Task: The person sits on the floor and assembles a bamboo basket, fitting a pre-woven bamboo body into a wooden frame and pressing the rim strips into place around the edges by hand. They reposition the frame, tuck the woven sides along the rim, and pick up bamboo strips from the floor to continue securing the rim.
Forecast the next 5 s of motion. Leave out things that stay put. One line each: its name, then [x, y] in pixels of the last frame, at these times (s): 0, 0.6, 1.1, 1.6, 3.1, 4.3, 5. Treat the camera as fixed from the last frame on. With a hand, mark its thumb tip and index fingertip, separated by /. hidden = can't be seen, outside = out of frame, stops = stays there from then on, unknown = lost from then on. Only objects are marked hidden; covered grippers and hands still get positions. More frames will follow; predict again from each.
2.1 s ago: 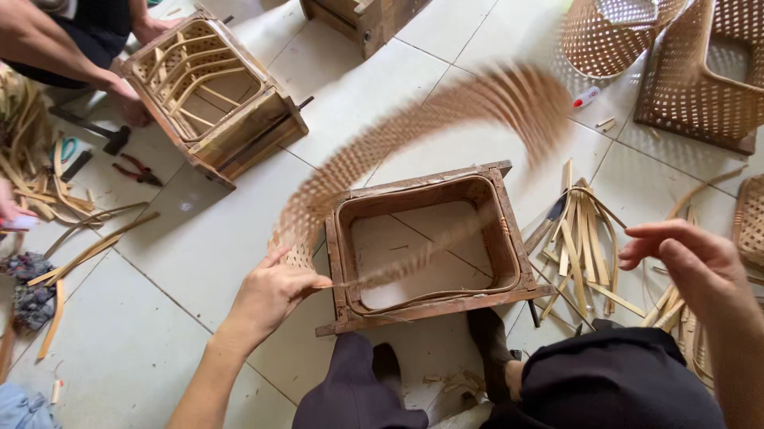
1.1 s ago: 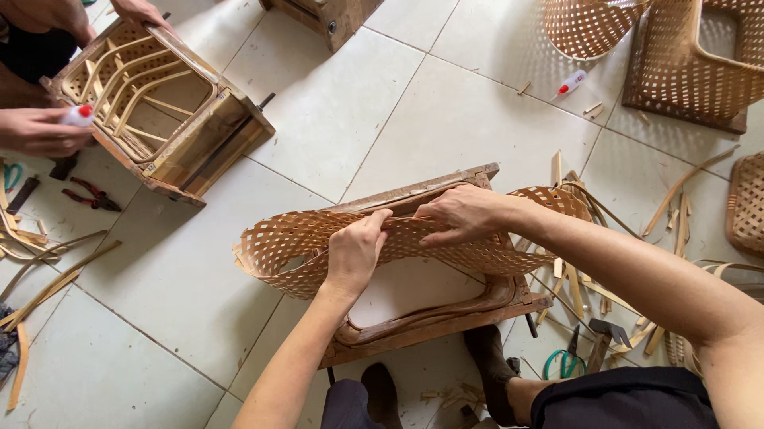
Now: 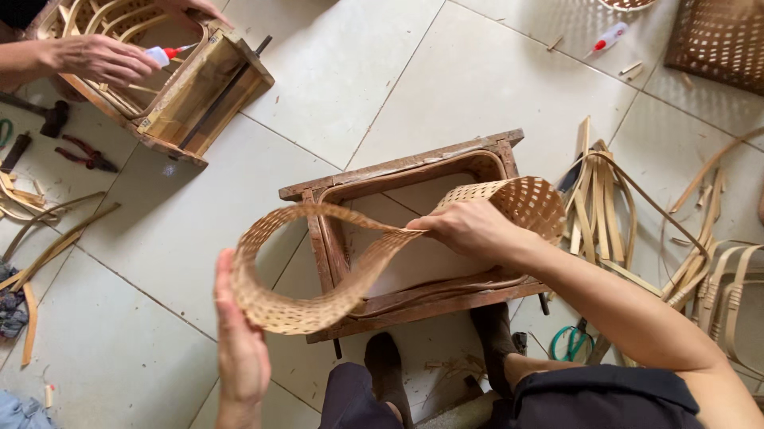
woven bamboo band: [400, 236] [427, 231] [400, 223] [392, 233] [432, 230] [426, 263] [424, 267]
left hand: [219, 299]/[224, 254] [343, 283]/[323, 243] [347, 240]/[328, 233] [358, 229]/[328, 238] [398, 237]/[403, 228] [342, 202]/[321, 161] [327, 200]/[321, 170]
right hand: [425, 234]/[411, 223] [464, 225]/[435, 220] [420, 227]/[427, 231] [414, 237]/[420, 239] [512, 236]/[513, 207] [408, 206]/[402, 183] [407, 192]/[404, 188]

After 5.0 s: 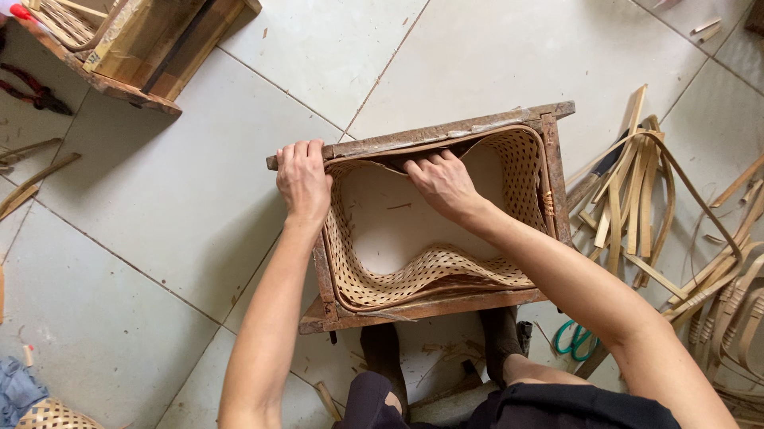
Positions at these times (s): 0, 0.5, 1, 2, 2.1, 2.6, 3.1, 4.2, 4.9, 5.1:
woven bamboo band: [432, 265] [425, 274] [465, 266] [434, 253] [436, 250] [437, 252] stops
left hand: [324, 176]/[318, 141] [391, 299]/[383, 274] [430, 270]/[446, 256] [439, 160]/[420, 119] [437, 161]/[420, 120] [428, 155]/[417, 125] [429, 230]/[432, 206] [425, 158]/[420, 158] [419, 162]/[415, 170] [416, 172]/[415, 181]
right hand: [419, 173]/[416, 168] [455, 276]/[449, 260] [534, 298]/[524, 258] [388, 330]/[355, 287] [387, 327]/[355, 285] [404, 170]/[401, 158] [485, 165]/[476, 156] [520, 159]/[529, 93] [539, 144]/[516, 90] [539, 150]/[521, 88]

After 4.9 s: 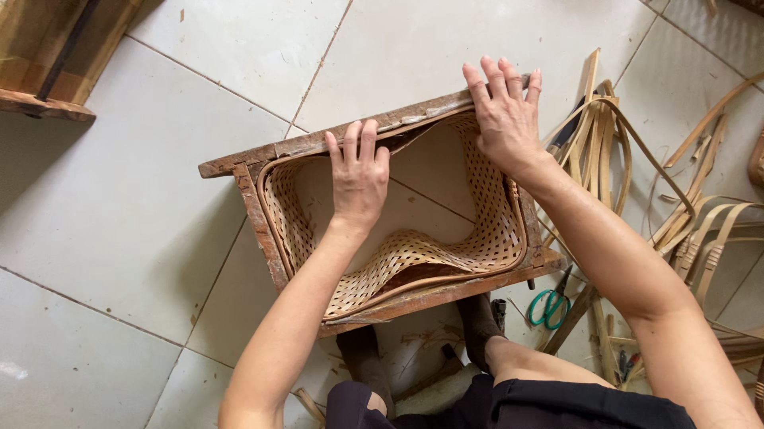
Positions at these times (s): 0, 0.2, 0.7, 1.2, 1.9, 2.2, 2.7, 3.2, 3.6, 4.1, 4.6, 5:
woven bamboo band: [411, 250] [410, 250] [412, 252] [365, 283] [406, 256] [410, 255] [360, 287] [361, 288] [416, 260] [420, 259] [363, 287] [363, 288]
left hand: [375, 152]/[373, 162] [374, 163]/[373, 173] [397, 193]/[389, 169] [431, 310]/[437, 259] [278, 180]/[243, 129] [273, 180]/[256, 145] [431, 313]/[425, 258] [428, 313]/[426, 269] [402, 210]/[388, 180] [369, 158]/[362, 161] [429, 316]/[431, 266] [429, 314]/[431, 275]
right hand: [500, 122]/[471, 65] [500, 128]/[476, 63] [486, 124]/[463, 76] [401, 262]/[387, 262] [381, 175]/[379, 151] [383, 154]/[391, 152] [402, 255]/[385, 257] [401, 261]/[386, 261] [432, 193]/[424, 178] [495, 112]/[472, 73] [398, 259]/[387, 255] [404, 281]/[385, 270]

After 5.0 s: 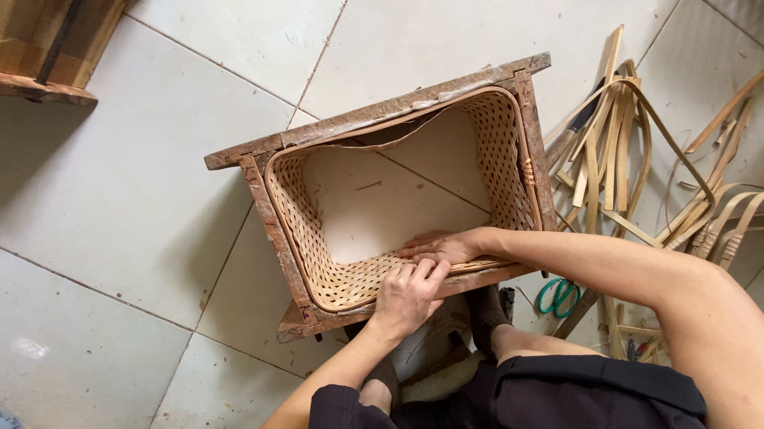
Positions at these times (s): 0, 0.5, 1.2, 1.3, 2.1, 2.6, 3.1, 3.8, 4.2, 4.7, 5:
woven bamboo band: [372, 274] [373, 274] [426, 248] [426, 247] [421, 248] [417, 253] [430, 257] [435, 259] stops
wooden-handled knife: [573, 131] [573, 131] [573, 131] [573, 131] [573, 131] [573, 131] [573, 131] [603, 254] [571, 287] [643, 285] [650, 282]
left hand: [439, 300]/[442, 263] [442, 305]/[441, 266] [391, 127]/[378, 103] [388, 110]/[380, 99] [430, 299]/[419, 272] [424, 303]/[418, 281] [420, 294]/[417, 281] [423, 294]/[420, 284] [426, 293]/[422, 282] stops
right hand: [414, 267]/[394, 256] [406, 262]/[393, 252] [371, 149]/[369, 151] [372, 145]/[370, 148] [441, 294]/[429, 273] [444, 296]/[430, 281] [609, 189]/[613, 177] [608, 278]/[597, 244] [569, 291]/[556, 253] [525, 298]/[513, 254] [527, 291]/[514, 257]

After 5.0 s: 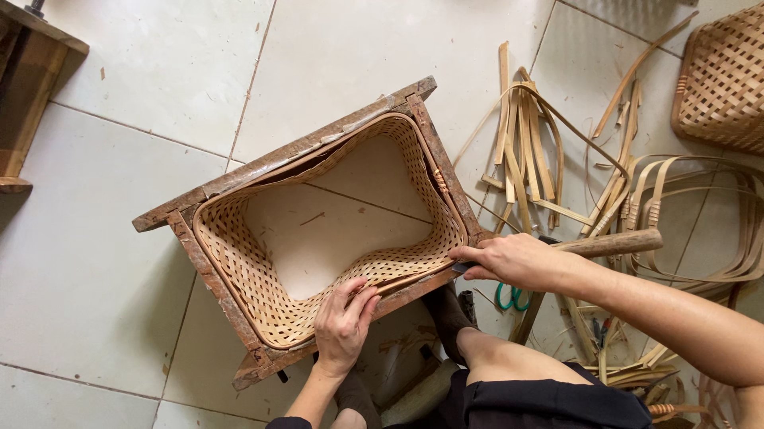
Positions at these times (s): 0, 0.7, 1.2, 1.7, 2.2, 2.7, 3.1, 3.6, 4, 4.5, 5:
wooden-handled knife: [563, 249] [559, 280] [503, 298] [509, 259] [477, 309] [539, 312] [540, 314] [544, 314] [543, 313] [550, 301] [564, 293]
right hand: [465, 279]/[451, 251] [474, 291]/[456, 253] [497, 289]/[499, 284] [453, 270]/[445, 255] [478, 315]/[470, 298] [486, 251]/[494, 267] [487, 250]/[491, 266] [490, 250]/[493, 264] [491, 247]/[492, 263] [492, 242]/[492, 267] [505, 241]/[503, 262]

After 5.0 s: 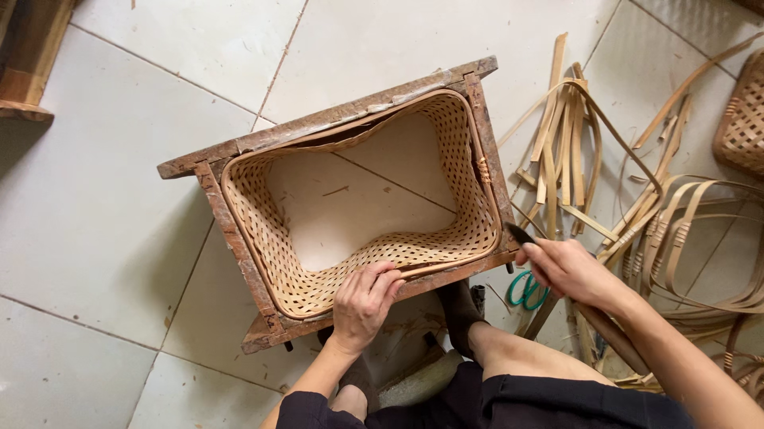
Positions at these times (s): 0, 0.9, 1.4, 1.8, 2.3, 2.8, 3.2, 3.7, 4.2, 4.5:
woven bamboo band: [396, 247] [356, 256] [348, 267] [419, 247] [382, 249] [427, 256] stops
wooden-handled knife: [579, 305] [512, 287] stops
long bent bamboo rim strip: [618, 137] [618, 137] [618, 137] [618, 137] [618, 137] [606, 141] [698, 60] [750, 258] outside [456, 102]
wooden-handled hammer: [540, 317] [540, 317] [540, 317] [540, 317] [540, 317] [540, 317] [540, 317] [602, 219] [685, 117] [674, 65]
left hand: [402, 283]/[393, 273] [405, 296]/[401, 255] [403, 299]/[394, 263] [404, 254]/[379, 207] [344, 134]/[313, 119] [333, 173]/[310, 133] [377, 209]/[374, 185] [372, 227]/[377, 214] [395, 224]/[400, 212] [446, 223]/[460, 180]
right hand: [531, 246]/[524, 265] [395, 240]/[380, 233] [380, 260]/[365, 255] [367, 230]/[364, 231] [314, 159]/[318, 156] [528, 208]/[535, 203] [549, 209]/[554, 213] [615, 229]/[621, 234] outside [504, 204]/[517, 204]

